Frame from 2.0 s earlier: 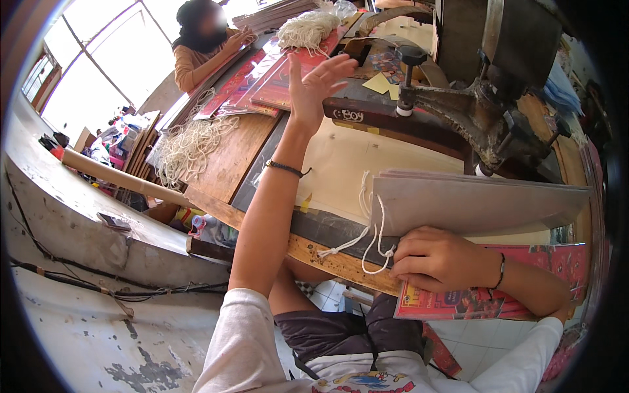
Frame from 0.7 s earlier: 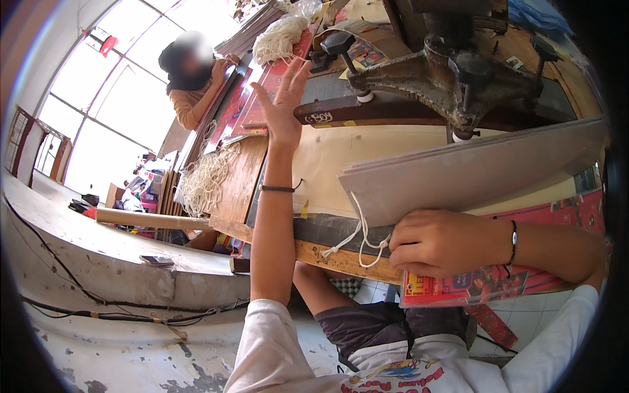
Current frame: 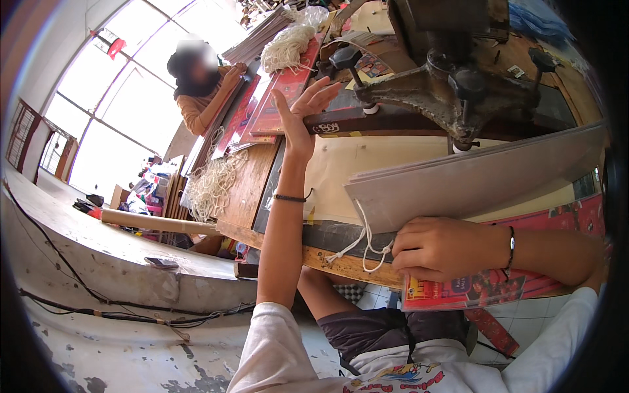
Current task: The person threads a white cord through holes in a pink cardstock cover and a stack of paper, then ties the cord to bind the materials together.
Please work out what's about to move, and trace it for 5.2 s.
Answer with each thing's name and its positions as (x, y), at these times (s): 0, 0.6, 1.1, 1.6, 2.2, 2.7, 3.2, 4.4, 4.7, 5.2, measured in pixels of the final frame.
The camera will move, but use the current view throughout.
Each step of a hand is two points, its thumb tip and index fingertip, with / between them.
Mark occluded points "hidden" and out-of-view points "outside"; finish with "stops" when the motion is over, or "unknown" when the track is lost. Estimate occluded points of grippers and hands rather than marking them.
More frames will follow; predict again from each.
left hand: (270, 90)/(326, 77) (246, 97)/(302, 76) (249, 95)/(301, 74) (264, 88)/(321, 75) (241, 95)/(292, 72) (271, 83)/(326, 74) (271, 85)/(327, 77) (262, 87)/(317, 71) (267, 88)/(323, 74) (274, 87)/(334, 80)

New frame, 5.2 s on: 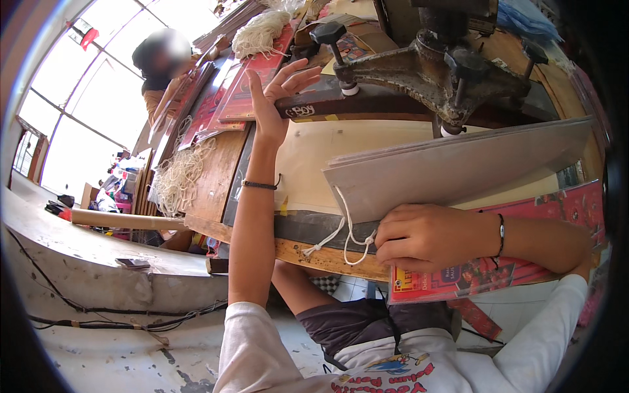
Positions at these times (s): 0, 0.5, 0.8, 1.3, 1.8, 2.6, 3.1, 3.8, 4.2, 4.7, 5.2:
left hand: (244, 68)/(308, 62) (240, 70)/(297, 61) (233, 74)/(296, 59) (235, 75)/(293, 58) (257, 65)/(309, 59) (255, 90)/(255, 88) (267, 85)/(262, 72) (271, 87)/(262, 65) (274, 88)/(262, 65) (274, 88)/(259, 62) (272, 81)/(262, 63)
right hand: (391, 267)/(386, 257) (390, 269)/(388, 258) (388, 267)/(386, 257) (389, 264)/(386, 255) (406, 261)/(391, 257) (404, 257)/(390, 254) stops

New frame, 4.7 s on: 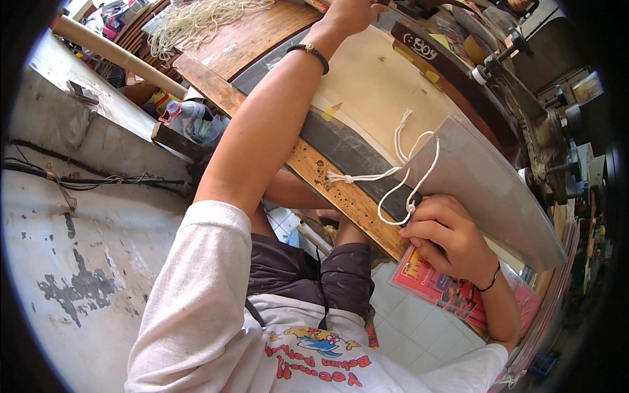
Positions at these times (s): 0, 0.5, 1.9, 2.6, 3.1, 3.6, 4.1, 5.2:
left hand: (381, 7)/outside (386, 2)/outside outside (392, 4)/outside (399, 9)/outside (402, 9)/outside (399, 6)/outside (384, 23)/outside

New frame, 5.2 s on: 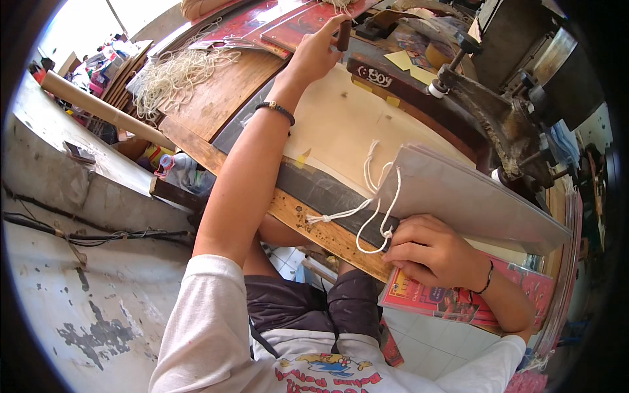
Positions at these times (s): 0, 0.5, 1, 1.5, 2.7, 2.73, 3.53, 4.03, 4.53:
left hand: (344, 55)/(345, 17) (345, 56)/(351, 19) (353, 33)/(356, 19) (355, 35)/(355, 22) (351, 49)/(352, 30) (351, 49)/(351, 32) (350, 47)/(346, 35) (350, 54)/(348, 38) (354, 54)/(349, 39)
right hand: (398, 267)/(391, 259) (399, 266)/(391, 258) (397, 263)/(390, 256) (399, 260)/(390, 255) (397, 263)/(390, 256) (398, 263)/(390, 256) (402, 260)/(391, 249) (408, 233)/(410, 199) (425, 218)/(409, 207)

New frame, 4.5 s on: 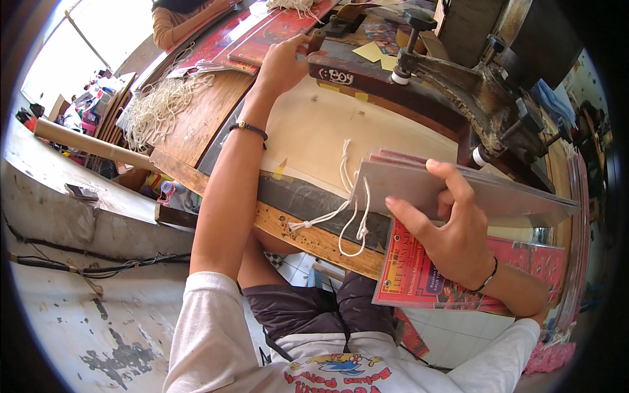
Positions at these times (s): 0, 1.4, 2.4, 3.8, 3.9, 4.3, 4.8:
stack of grey-backed cardstock with cords: (464, 193) (466, 190) (467, 216) (466, 183) stops
right hand: (412, 210)/(388, 203) (411, 220)/(397, 205) (409, 244)/(398, 235) (387, 270)/(377, 267) stops

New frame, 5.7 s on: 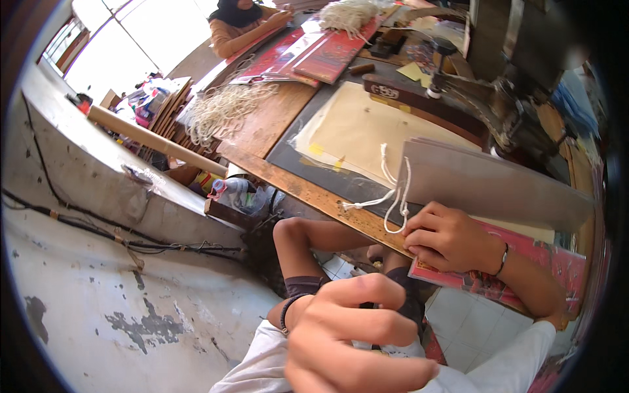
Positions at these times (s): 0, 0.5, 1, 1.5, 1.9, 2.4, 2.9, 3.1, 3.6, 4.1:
pink printed cardstock cover: (496, 271) (496, 271) (496, 271) (499, 271) (505, 264) (494, 268) (498, 264) stops
white cord: hidden hidden (281, 159) (416, 237) (410, 277) (360, 250) (398, 284) (389, 279) (414, 226) (395, 235)
left hand: (398, 375)/outside (252, 122)/(246, 120) (328, 180)/(328, 175) (405, 271)/(411, 267) (404, 291)/(407, 290) (271, 251)/(275, 238) (421, 290)/(412, 280) (413, 282)/(411, 273) (409, 263)/(403, 267) (414, 277)/(411, 256)
right hand: (417, 251)/(413, 246) (419, 251)/(416, 245) (420, 257)/(415, 237) (444, 232)/(425, 230) (414, 281)/(402, 272) (443, 241)/(444, 256) (421, 290)/(405, 285) (414, 297)/(398, 289) (450, 250)/(435, 245) (426, 237)/(411, 229)

